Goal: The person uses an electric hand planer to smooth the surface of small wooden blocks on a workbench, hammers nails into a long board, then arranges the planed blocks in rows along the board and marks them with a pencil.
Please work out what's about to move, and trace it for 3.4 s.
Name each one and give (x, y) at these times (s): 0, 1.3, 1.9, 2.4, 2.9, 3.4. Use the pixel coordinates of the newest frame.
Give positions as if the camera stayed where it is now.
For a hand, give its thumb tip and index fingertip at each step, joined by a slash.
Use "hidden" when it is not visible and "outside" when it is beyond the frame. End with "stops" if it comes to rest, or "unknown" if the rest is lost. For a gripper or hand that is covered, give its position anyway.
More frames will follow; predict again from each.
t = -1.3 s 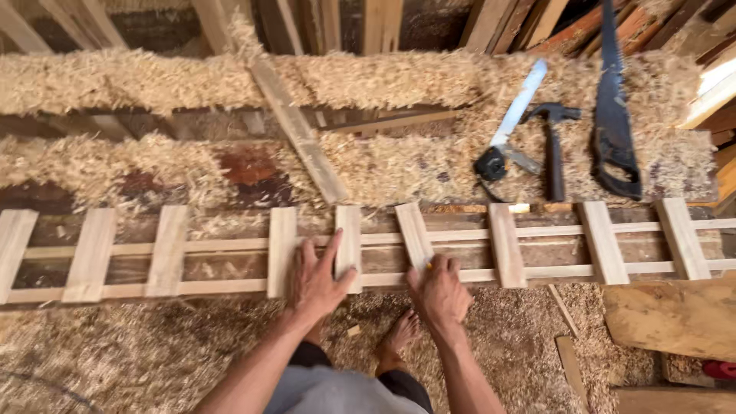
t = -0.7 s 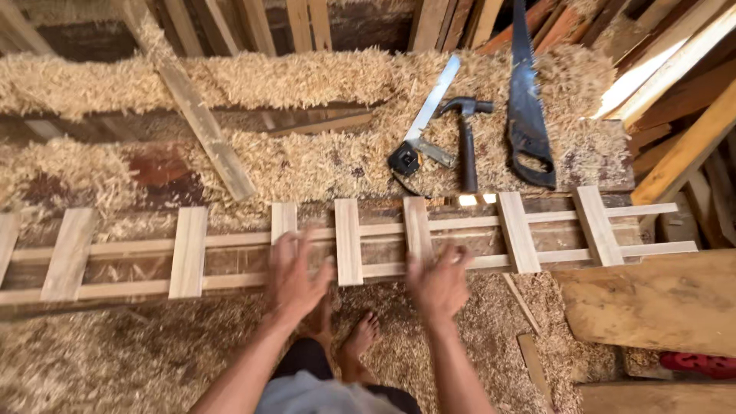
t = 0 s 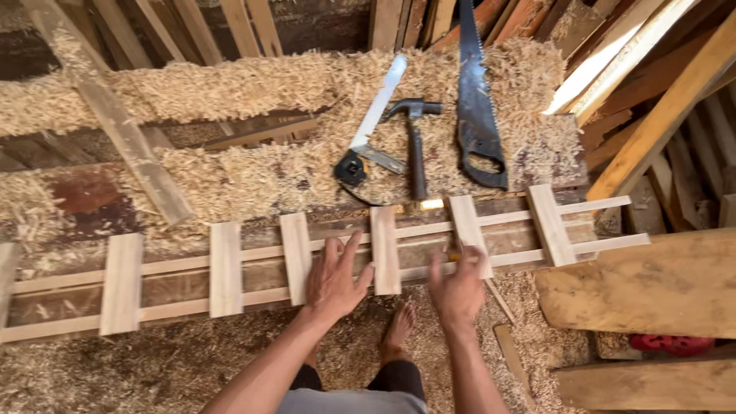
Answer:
pale wooden block: (470, 236) (504, 228) (507, 219) stops
pale wooden block: (551, 224) (570, 220) (559, 215) (562, 214) (566, 215) (569, 216)
yellow pencil: hidden (578, 244) (561, 238) (568, 236) (573, 238) (575, 237)
left hand: (370, 263)/(351, 223) (509, 251)/(499, 212) (515, 243)/(497, 207) stops
right hand: (432, 254)/(460, 248) (556, 247)/(580, 235) (546, 244)/(565, 235) (553, 244)/(572, 233) (555, 244)/(576, 234) (558, 246)/(578, 234)

